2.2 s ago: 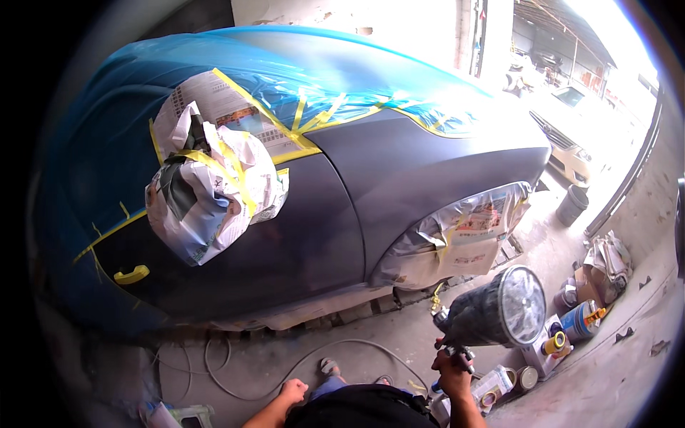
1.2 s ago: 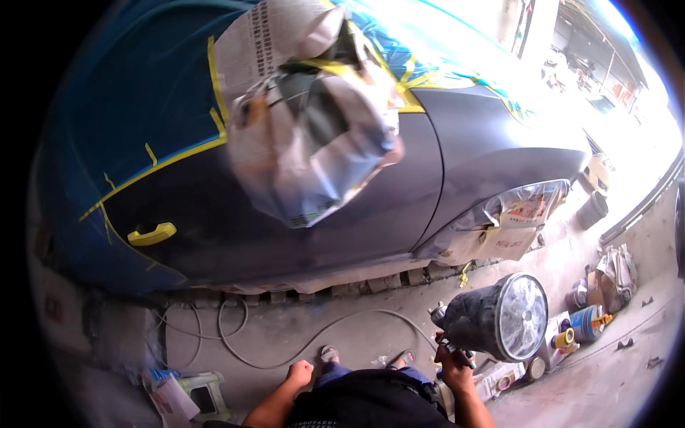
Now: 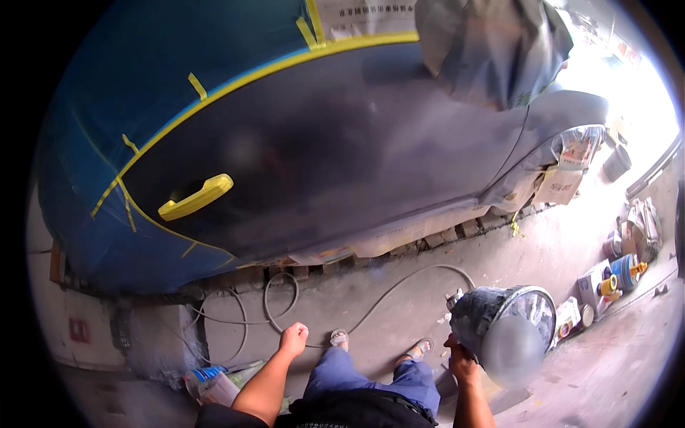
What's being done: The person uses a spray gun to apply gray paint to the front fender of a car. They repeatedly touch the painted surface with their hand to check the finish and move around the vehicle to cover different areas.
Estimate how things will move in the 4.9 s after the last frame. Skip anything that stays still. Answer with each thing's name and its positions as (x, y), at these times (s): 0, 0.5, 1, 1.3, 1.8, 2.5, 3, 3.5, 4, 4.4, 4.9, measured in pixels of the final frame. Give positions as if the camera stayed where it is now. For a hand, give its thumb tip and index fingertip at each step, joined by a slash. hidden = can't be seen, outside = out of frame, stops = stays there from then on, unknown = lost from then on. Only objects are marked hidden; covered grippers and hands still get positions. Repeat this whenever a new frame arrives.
spray gun with gray paint cup: (495, 330) (432, 324) (414, 333) (398, 320) (399, 303) (366, 304) (366, 309) (371, 315) (371, 312) (361, 313) (363, 313)
left hand: (306, 333)/(305, 332) (288, 290)/(285, 283) (311, 279)/(308, 274) (297, 274)/(295, 269) (292, 267)/(288, 275) (260, 261)/(241, 256) (261, 254)/(242, 248) (251, 241)/(228, 237) (235, 232)/(208, 232) (256, 245)/(233, 241) (236, 233)/(210, 233)
right hand: (454, 345)/(449, 345) (393, 332)/(392, 335) (393, 333)/(391, 335) (383, 324)/(382, 327) (372, 317)/(371, 316) (338, 319)/(339, 321) (338, 320)/(338, 323) (341, 324)/(340, 325) (344, 325)/(341, 326) (335, 324)/(334, 326) (337, 321)/(335, 322)

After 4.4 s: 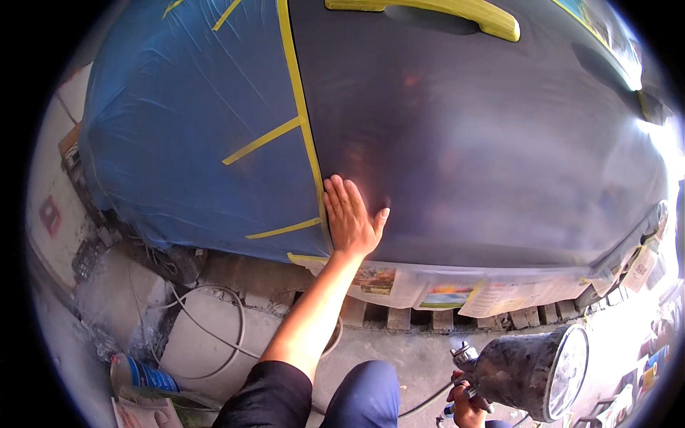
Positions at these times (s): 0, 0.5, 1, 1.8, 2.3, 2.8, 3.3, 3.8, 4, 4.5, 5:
left hand: (384, 210)/(347, 179) (383, 154)/(340, 120) (376, 70)/(331, 33) (386, 100)/(344, 57) (372, 258)/(349, 222) (378, 254)/(370, 217) (377, 244)/(373, 208) (409, 260)/(414, 222) (378, 225)/(367, 186) (370, 231)/(358, 196) (443, 319)/(456, 293)
right hand: (455, 395)/(451, 398) (463, 390)/(460, 391) (467, 388)/(464, 382) (460, 388)/(460, 381) (458, 392)/(456, 384) (451, 396)/(445, 398) (454, 397)/(450, 400) (452, 398)/(447, 404) (457, 397)/(452, 398) (459, 399)/(459, 393) (463, 395)/(460, 392)

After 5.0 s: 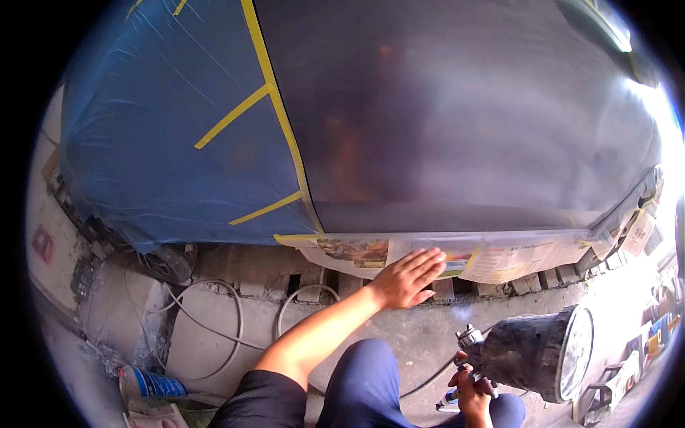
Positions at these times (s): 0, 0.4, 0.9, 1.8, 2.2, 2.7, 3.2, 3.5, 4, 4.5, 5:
spray gun with gray paint cup: (522, 354) (496, 354) (496, 362) (496, 365) (504, 369) (264, 346) (262, 310) (252, 306) (256, 300) (250, 282) (163, 302)
left hand: (432, 291)/(444, 262) (354, 270)/(342, 242) (344, 243)/(323, 218) (365, 401)/(349, 385) outside outside outside outside outside outside outside
right hand: (461, 373)/(458, 370) (443, 386)/(441, 386) (443, 386)/(439, 382) (453, 400)/(444, 398) (423, 406)/(427, 401) (299, 375)/(311, 339) (276, 368)/(292, 334) (277, 358)/(291, 327) (275, 360)/(291, 329) (262, 358)/(277, 322) (197, 354)/(200, 296)

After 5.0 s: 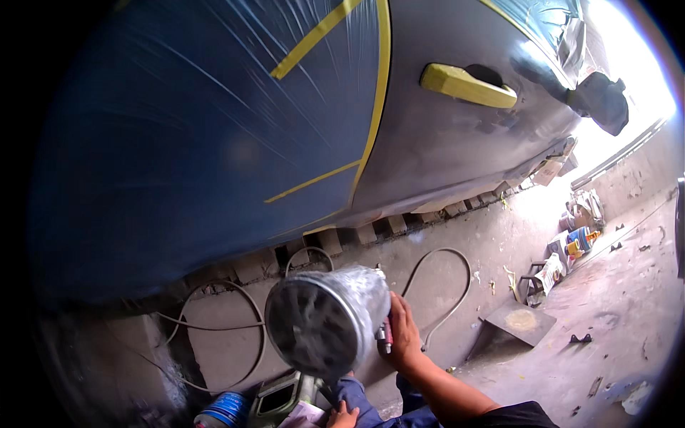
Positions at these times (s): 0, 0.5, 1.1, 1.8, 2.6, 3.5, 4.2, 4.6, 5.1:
spray gun with gray paint cup: (334, 320) (325, 289) (332, 296) (401, 337) (464, 316) (507, 307) (523, 294) (538, 278) (563, 263)
left hand: (360, 408)/(342, 400) (347, 413)/(330, 408) (342, 414)/(329, 413) (344, 415)/(332, 410) (357, 392)/(349, 394) (437, 224)/(428, 234) (450, 218)/(446, 235) (478, 232)/(478, 243) (489, 223)/(485, 230)
right hand: (383, 325)/(394, 293) (385, 327)/(396, 298) (385, 339)/(392, 313) (410, 342)/(412, 318) (443, 330)/(441, 328) (496, 315)/(494, 306) (513, 314)/(513, 299) (532, 303)/(530, 291) (558, 291)/(557, 274)

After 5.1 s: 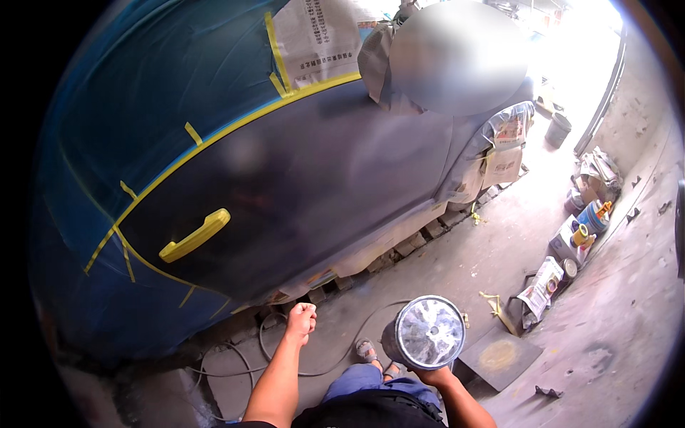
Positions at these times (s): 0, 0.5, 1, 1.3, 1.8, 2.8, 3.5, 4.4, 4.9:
spray gun with gray paint cup: (423, 335) (430, 319) (474, 290) (500, 274) (514, 252) (516, 230) (525, 222) (539, 206) (543, 199)
left hand: (312, 302)/(313, 308) (324, 262)/(337, 269) (368, 233)/(377, 243) (398, 213)/(402, 224) (419, 188)/(423, 200) (419, 189)/(423, 201) (417, 186)/(424, 196) (429, 184)/(435, 194) (459, 181)/(457, 187)
right hand: (400, 373)/(405, 351) (414, 344)/(415, 329) (470, 309)/(469, 296) (492, 286)/(490, 275) (498, 277)/(494, 267) (500, 258)/(499, 261) (504, 255)/(503, 248) (515, 233)/(513, 233) (532, 218)/(533, 206)

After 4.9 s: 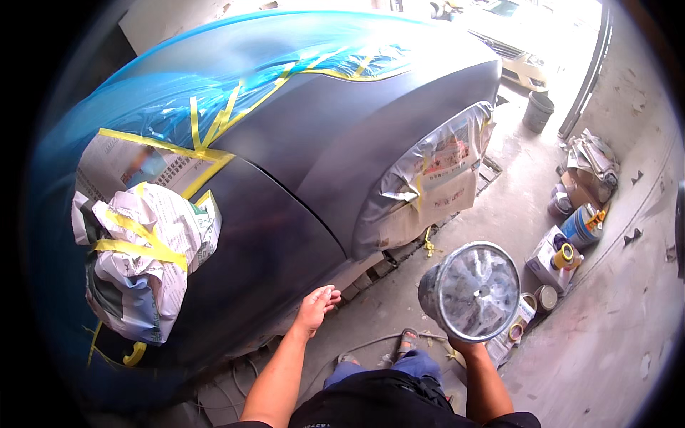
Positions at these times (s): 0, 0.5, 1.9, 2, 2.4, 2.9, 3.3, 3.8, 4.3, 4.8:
spray gun with gray paint cup: (468, 293) (480, 258) (507, 281) (505, 276) (492, 269) (483, 274) (497, 280) (477, 283) (421, 318) (385, 317)
left hand: (327, 288)/(335, 287) (356, 268)/(351, 259) (399, 228)/(391, 200) (399, 229)/(391, 200) (401, 241)/(391, 221) (378, 205)/(403, 216) (362, 225)/(371, 239) (316, 252)/(357, 243) (294, 309)/(301, 322) (318, 366)/(321, 361)
right hand: (442, 324)/(446, 307) (450, 296)/(450, 296) (468, 308)/(465, 298) (466, 306)/(466, 295) (460, 308)/(459, 303) (457, 311)/(461, 294) (466, 320)/(467, 315) (449, 335)/(450, 331) (387, 361)/(388, 355) (345, 371)/(347, 364)

